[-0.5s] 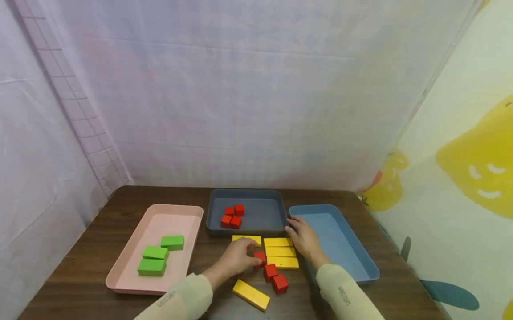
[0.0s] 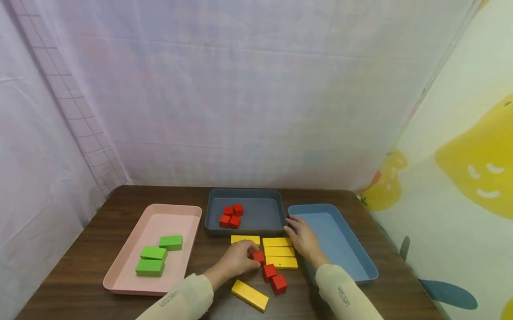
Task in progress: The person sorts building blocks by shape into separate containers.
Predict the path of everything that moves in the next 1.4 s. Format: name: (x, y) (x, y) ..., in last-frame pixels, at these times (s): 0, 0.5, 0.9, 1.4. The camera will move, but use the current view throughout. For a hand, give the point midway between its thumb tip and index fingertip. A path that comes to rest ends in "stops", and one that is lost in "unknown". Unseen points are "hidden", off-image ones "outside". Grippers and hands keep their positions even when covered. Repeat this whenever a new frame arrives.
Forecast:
red cube: (258, 257) (257, 256) (255, 252) (254, 232)
left hand: (266, 255) (264, 254) (262, 248) (261, 230)

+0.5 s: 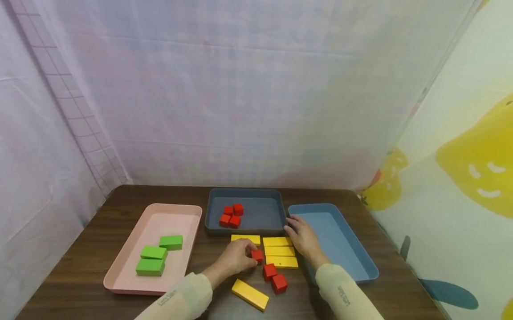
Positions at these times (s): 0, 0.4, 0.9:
red cube: (257, 256) (256, 252) (254, 231)
left hand: (264, 254) (263, 248) (261, 229)

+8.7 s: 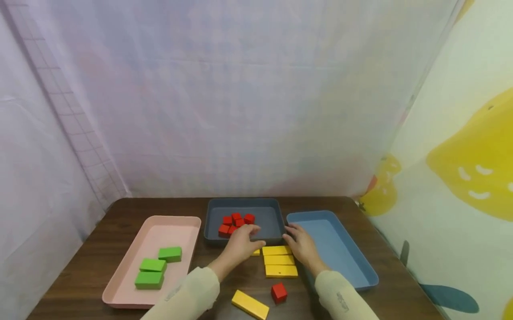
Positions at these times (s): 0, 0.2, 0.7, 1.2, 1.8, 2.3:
red cube: (279, 292) (279, 292) (280, 293) (281, 293) (274, 275) (252, 233)
left hand: (270, 233) (280, 249) (287, 290) (288, 291) (280, 272) (260, 230)

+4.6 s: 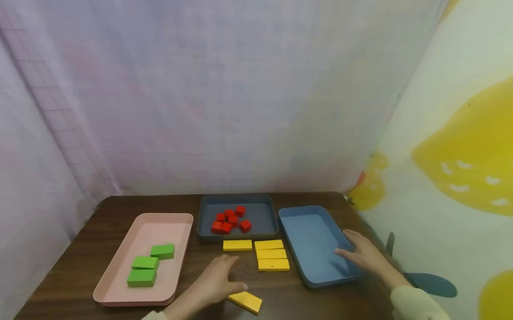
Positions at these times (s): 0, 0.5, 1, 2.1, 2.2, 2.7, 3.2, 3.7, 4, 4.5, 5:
flat yellow plank: (244, 300) (244, 299) (244, 299) (269, 257) (278, 251) (311, 253) (313, 261) stops
left hand: (250, 266) (249, 295) (242, 294) (269, 258) (280, 251) (311, 250) (293, 239) (271, 246) (270, 253) stops
right hand: (342, 237) (352, 256) (344, 258) stops

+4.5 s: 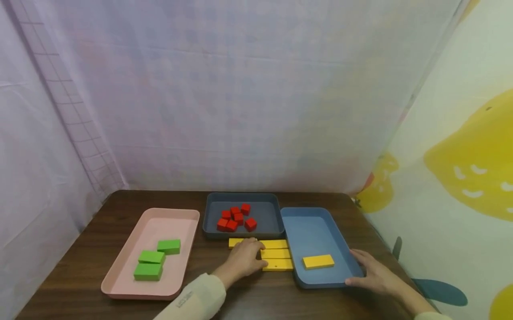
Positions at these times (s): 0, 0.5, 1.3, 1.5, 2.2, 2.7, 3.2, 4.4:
flat yellow plank with a dark dot: (277, 265) (277, 265) (278, 266) (278, 266) (275, 244) (306, 240) (311, 251) (311, 251)
left hand: (274, 253) (274, 257) (274, 265) (274, 265) (272, 244) (302, 240) (313, 241) (251, 241)

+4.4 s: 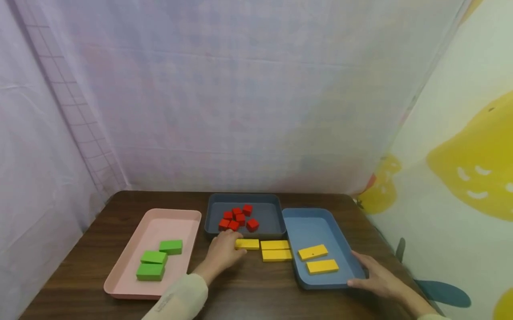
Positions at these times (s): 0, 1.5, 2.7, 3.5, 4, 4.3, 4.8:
flat yellow plank: (245, 244) (245, 247) (273, 235) (306, 233) (303, 238) stops
left hand: (253, 242) (242, 249) (271, 235) (305, 236) (298, 225) (289, 226) (278, 243)

